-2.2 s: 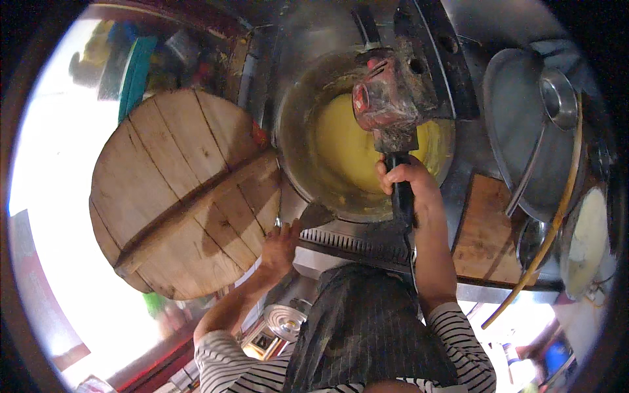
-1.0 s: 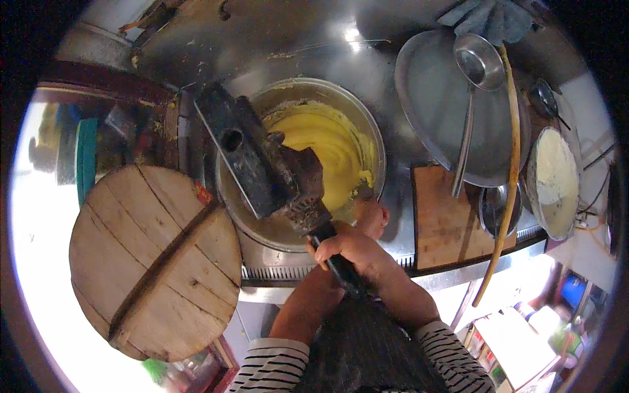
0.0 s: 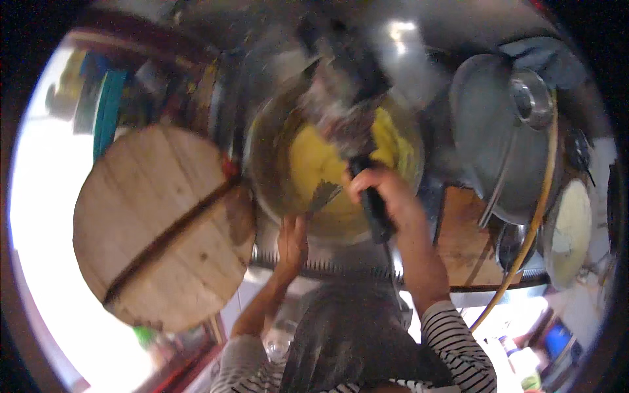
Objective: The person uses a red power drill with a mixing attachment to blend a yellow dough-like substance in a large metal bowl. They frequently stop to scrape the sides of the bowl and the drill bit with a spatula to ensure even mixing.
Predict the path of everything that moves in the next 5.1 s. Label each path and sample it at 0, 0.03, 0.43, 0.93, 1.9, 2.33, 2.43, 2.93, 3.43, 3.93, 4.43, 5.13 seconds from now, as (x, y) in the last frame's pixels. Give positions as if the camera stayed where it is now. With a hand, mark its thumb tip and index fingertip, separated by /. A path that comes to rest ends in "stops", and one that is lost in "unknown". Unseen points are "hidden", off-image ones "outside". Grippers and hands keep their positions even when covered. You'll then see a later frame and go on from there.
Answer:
red power drill with mixing attachment: (339, 103) (343, 104) (403, 124) (405, 172) (394, 118) (414, 146) (415, 155) (370, 187) (294, 190) (331, 166) (370, 199) (332, 191)
metal spatula with wooden handle: (322, 196) (314, 202) (291, 263) (269, 245) (285, 121) (249, 201) (243, 218) (264, 267) hidden hidden hidden hidden
left hand: (304, 230)/(306, 220) (296, 232)/(298, 222) (275, 274)/(278, 265) (265, 250)/(265, 260) (268, 154)/(277, 158) (251, 210)/(247, 201) (247, 237)/(244, 224) (263, 280)/(262, 273) (238, 123)/(246, 129) (320, 79)/(318, 83) (360, 122)/(357, 119) (304, 101)/(306, 103)
right hand: (353, 184)/(345, 181) (357, 181)/(349, 181) (404, 209)/(392, 192) (405, 251)/(393, 229) (392, 196)/(379, 178) (409, 230)/(401, 208) (412, 240)/(404, 217) (375, 261)/(365, 244) (329, 242)/(327, 232) (337, 247)/(342, 246) (366, 260)/(365, 254) (346, 251)/(355, 243)

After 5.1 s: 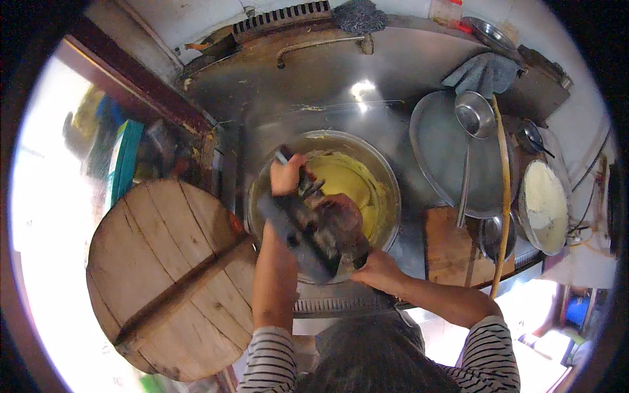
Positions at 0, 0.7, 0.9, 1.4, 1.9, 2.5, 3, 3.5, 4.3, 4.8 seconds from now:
red power drill with mixing attachment: (332, 226) (364, 223) (334, 230) (340, 210) (374, 226) (315, 229) (387, 218) (310, 233) (372, 221) (302, 229)
left hand: (302, 158)/(303, 160) (357, 165)/(340, 152) (301, 174)/(284, 167) (329, 153)/(329, 154) (372, 168)/(370, 161) (276, 173)/(276, 172) (384, 164)/(374, 164) (275, 182)/(258, 175) (366, 168)/(354, 160) (270, 179)/(255, 172)
right hand: (353, 274)/(358, 268) (357, 275)/(358, 275) (351, 264)/(352, 258) (355, 275)/(360, 275) (360, 277)/(363, 276) (345, 267)/(356, 253) (372, 274)/(375, 275) (334, 263)/(334, 252) (360, 280)/(364, 281) (328, 272)/(329, 266)

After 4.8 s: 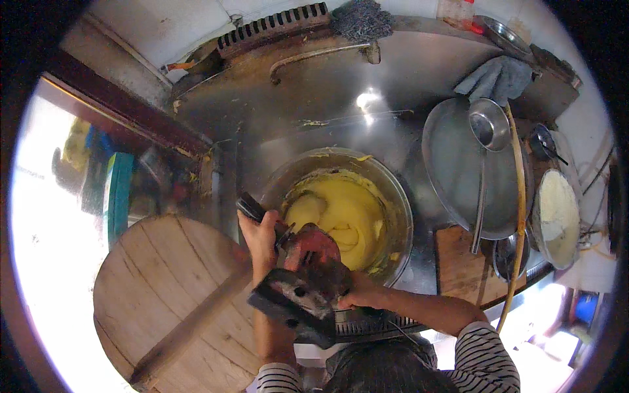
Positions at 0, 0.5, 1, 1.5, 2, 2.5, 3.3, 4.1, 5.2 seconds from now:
red power drill with mixing attachment: (313, 262) (355, 247) (369, 233) (372, 208) (417, 227) (417, 252) (395, 220) (418, 252) (367, 189)
metal spatula with wooden handle: hidden hidden hidden (264, 276) (356, 139) (307, 197) hidden hidden hidden
left hand: (275, 210)/(259, 202) (349, 178)/(346, 168) (298, 325)/(286, 315) (273, 310)/(266, 301) (336, 153)/(337, 149) (286, 199)/(290, 187) (341, 176)/(344, 171) (290, 299)/(292, 288) (370, 242)/(370, 233)
right hand: (340, 304)/(341, 297) (366, 314)/(368, 308) (373, 299)/(364, 286) (371, 273)/(365, 256) (412, 291)/(404, 273) (412, 314)/(402, 300) (392, 278)/(386, 261) (414, 314)/(406, 296) (375, 260)/(367, 248)

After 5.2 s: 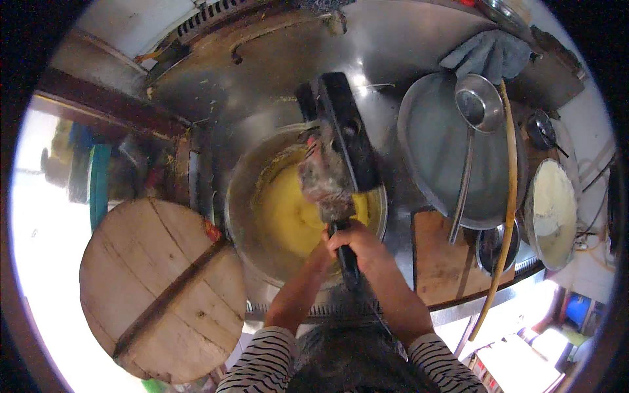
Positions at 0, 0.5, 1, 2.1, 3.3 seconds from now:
red power drill with mixing attachment: (326, 169) (376, 212) (355, 228) (374, 195) (329, 189)
metal spatula with wooden handle: hidden hidden (269, 275) (285, 295) (248, 265)
left hand: (344, 222)/(345, 212) (267, 280)/(264, 267) (262, 290)/(263, 299) (271, 322)/(271, 306) (245, 285)/(244, 284)
right hand: (332, 245)/(326, 231) (375, 284)/(368, 264) (358, 297)/(348, 277) (375, 272)/(367, 252) (339, 257)/(331, 242)

